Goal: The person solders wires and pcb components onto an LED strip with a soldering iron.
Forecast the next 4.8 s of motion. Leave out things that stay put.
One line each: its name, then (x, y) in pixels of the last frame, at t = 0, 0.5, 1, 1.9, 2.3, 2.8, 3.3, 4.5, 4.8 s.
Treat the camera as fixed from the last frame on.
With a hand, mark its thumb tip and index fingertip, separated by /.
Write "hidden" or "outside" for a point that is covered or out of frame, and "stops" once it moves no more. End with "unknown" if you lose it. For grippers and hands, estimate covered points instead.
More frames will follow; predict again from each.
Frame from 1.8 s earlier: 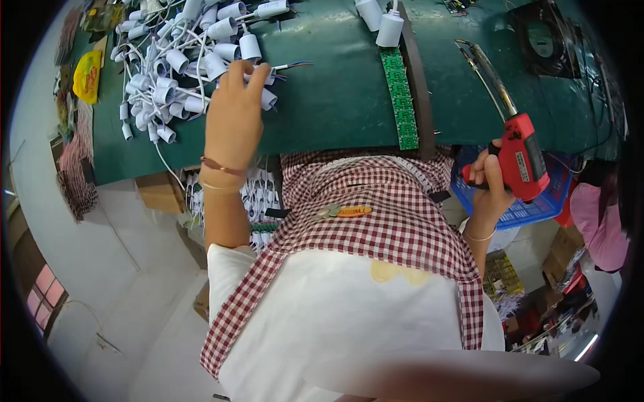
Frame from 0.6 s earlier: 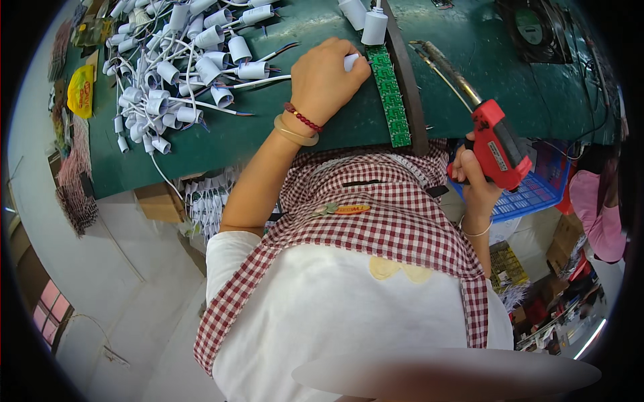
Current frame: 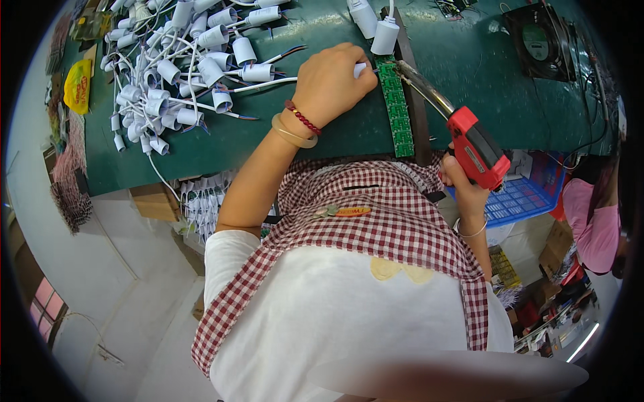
red soldering gun: (473, 144) (470, 146) (471, 153) (477, 155) (473, 154) (477, 156) (489, 155) (494, 160) (484, 157)
white lamp socket with cable: (357, 70) (360, 68) (362, 66) (359, 65) (357, 64) (351, 73) (359, 62) (350, 46) (350, 46)
white lamp socket with cable: (258, 72) (258, 72) (258, 72) (258, 72) (258, 72) (258, 72) (258, 72) (347, 79) (354, 88)
left hand: (368, 72)/(360, 69) (370, 70)/(362, 67) (369, 66)/(360, 65) (365, 65)/(356, 66) (363, 65)/(354, 65) (365, 65)/(359, 64) (342, 64)/(362, 50) (362, 79)/(351, 68) (364, 87)/(355, 80)
right hand: (445, 160)/(452, 144) (444, 162)/(451, 145) (440, 165)/(443, 161) (446, 167)/(454, 147) (444, 163)/(444, 165) (446, 167)/(452, 146) (458, 163)/(465, 145) (462, 167)/(468, 148) (452, 167)/(459, 147)

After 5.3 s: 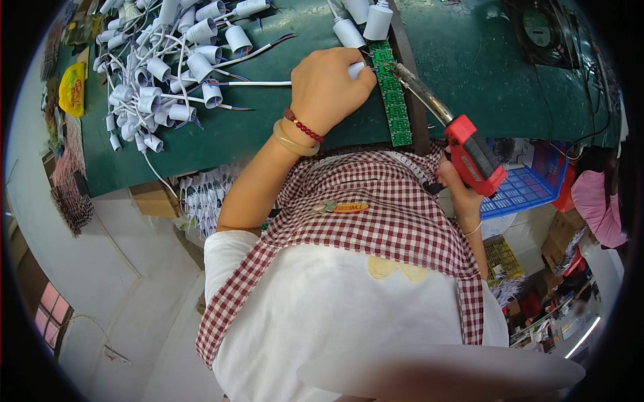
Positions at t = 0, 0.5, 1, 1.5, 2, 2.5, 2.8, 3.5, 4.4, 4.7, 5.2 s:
red soldering gun: (470, 150) (466, 154) (462, 157) (471, 160) (459, 159) (477, 159) (478, 158) (478, 160) (508, 171) stops
white lamp socket with cable: (355, 70) (357, 70) (357, 68) (357, 69) (358, 69) (359, 69) (357, 68) (356, 71) (391, 50) stops
white lamp socket with cable: (238, 39) (238, 39) (238, 39) (238, 39) (238, 39) (238, 39) (238, 39) (238, 39) (238, 39) (250, 30) (346, 41)
left hand: (366, 68)/(357, 65) (365, 71)/(357, 66) (365, 71)/(356, 67) (365, 72)/(356, 68) (365, 71)/(356, 68) (367, 72)/(356, 68) (366, 71)/(355, 69) (368, 77)/(352, 68) (229, 56)/(236, 38) (258, 55)/(263, 32) (341, 43)/(343, 23)
right hand: (442, 164)/(450, 147) (436, 165)/(441, 157) (433, 167)/(438, 160) (441, 170)/(445, 161) (430, 167)/(436, 160) (446, 164)/(445, 166) (446, 162)/(447, 165) (446, 166)/(453, 146) (477, 169)/(484, 152) (477, 164)/(486, 145) (476, 169)/(486, 150)

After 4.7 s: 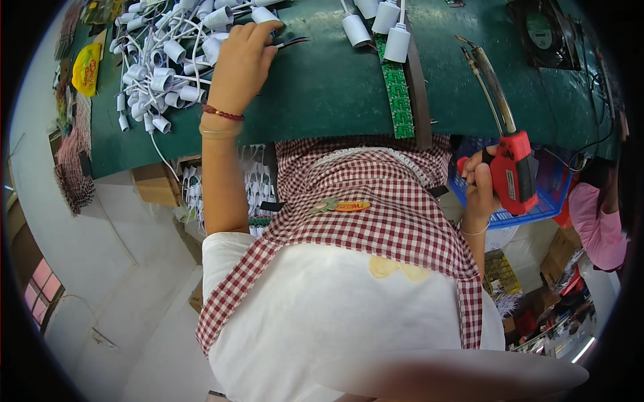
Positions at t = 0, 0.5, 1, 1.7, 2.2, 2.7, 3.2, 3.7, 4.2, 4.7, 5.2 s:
red soldering gun: (513, 167) (510, 171) (506, 168) (481, 147) (499, 145) (500, 144) (484, 170) (470, 167) (465, 167) stops
white lamp socket with cable: (265, 18) (353, 29) (364, 72) (418, 140) (422, 142) (364, 79) (362, 74) stops
left hand: (271, 45)/(277, 24) (349, 35)/(353, 17) (377, 74)/(371, 66) (418, 145)/(418, 139) (429, 145)/(430, 138) (374, 81)/(367, 76) (372, 73)/(361, 72) stops
right hand: (480, 163)/(489, 145) (478, 168)/(489, 150) (471, 169)/(480, 146) (431, 146)/(438, 141) (446, 148)/(464, 128) (452, 139)/(467, 120) (446, 179)/(458, 164) (439, 175)/(448, 166) (434, 174)/(442, 169) stops

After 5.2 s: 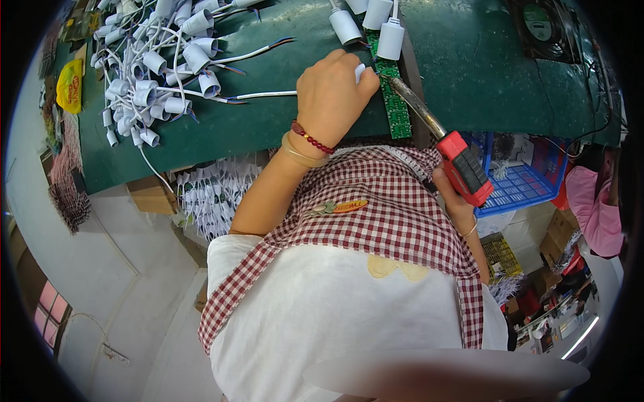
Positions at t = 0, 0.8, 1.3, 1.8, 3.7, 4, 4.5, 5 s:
red soldering gun: (461, 165) (466, 164) (460, 162) (477, 165) (489, 160) (492, 163) (506, 158) (514, 162)
white lamp socket with cable: (358, 73) (356, 76) (358, 73) (359, 70) (366, 67) (364, 53) stops
white lamp socket with cable: (209, 84) (209, 84) (209, 84) (209, 84) (209, 84) (209, 84) (253, 76) (309, 71)
left hand: (365, 71)/(352, 75) (369, 77)/(359, 71) (366, 76)/(354, 72) (366, 77)/(355, 69) (352, 67)/(375, 57) (317, 53)/(330, 19) (221, 62)/(243, 49) (314, 82)/(314, 60)
right hand: (433, 173)/(439, 168) (438, 172)/(442, 167) (432, 172)/(438, 167) (443, 173)/(448, 167) (458, 163)/(469, 146) (456, 167)/(466, 151) (471, 158)/(479, 142) (477, 161)/(488, 144)

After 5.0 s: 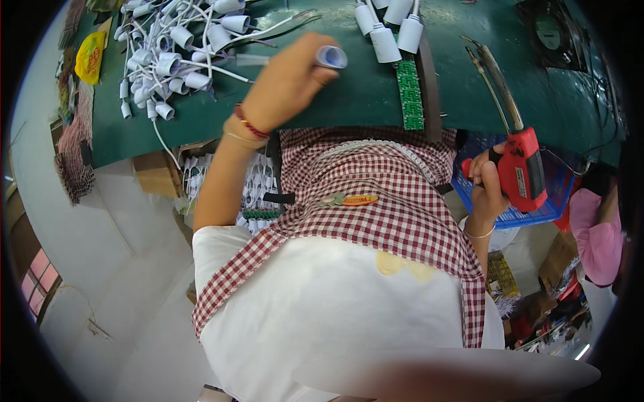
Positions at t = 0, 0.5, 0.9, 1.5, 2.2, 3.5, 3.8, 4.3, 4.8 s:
red soldering gun: (521, 164) (507, 134) (501, 132) (486, 128) (480, 167) (470, 174) (468, 177) (482, 179) (487, 177)
white lamp socket with cable: (330, 57) (413, 114) (423, 140) (394, 113) (374, 76) stops
left hand: (333, 69)/(336, 49) (425, 113)/(410, 113) (433, 139)/(431, 132) (411, 114)/(404, 105) (384, 77)/(373, 73) stops
right hand: (486, 161)/(497, 145) (453, 126)/(464, 105) (444, 138)/(455, 120) (435, 137)/(453, 112) (448, 177)/(456, 168) (445, 180)/(455, 169) (442, 181)/(453, 174) (451, 181)/(457, 174) (454, 179)/(459, 173)

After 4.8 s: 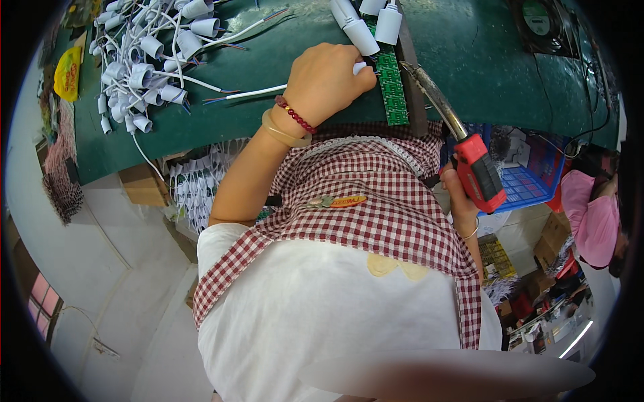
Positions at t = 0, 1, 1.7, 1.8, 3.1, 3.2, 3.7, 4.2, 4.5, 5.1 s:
red soldering gun: (477, 168) (485, 166) (505, 170) (505, 166) (521, 190) (523, 187) (493, 155) (497, 158) (486, 151) (488, 168)
white lamp socket with cable: (357, 69) (348, 79) (386, 55) stops
white lamp socket with cable: (188, 43) (188, 43) hidden hidden (356, 99) (364, 105) (409, 147) (411, 152) (407, 150) (403, 153)
left hand: (368, 69)/(354, 67) (348, 85)/(334, 66) (204, 39)/(207, 23) (205, 42)/(206, 28) (366, 101)/(360, 88) (376, 107)/(369, 98) (413, 144)/(413, 134) (416, 149)/(414, 146) (414, 145)/(414, 140) (412, 152)/(415, 149)
right hand: (443, 171)/(448, 165) (452, 169)/(459, 148) (475, 166)/(484, 149) (475, 163)/(485, 147) (488, 179)/(500, 158) (484, 173)/(500, 152) (430, 149)/(451, 123) (436, 150)/(458, 126) (430, 147)/(446, 125) (428, 155)/(446, 132)

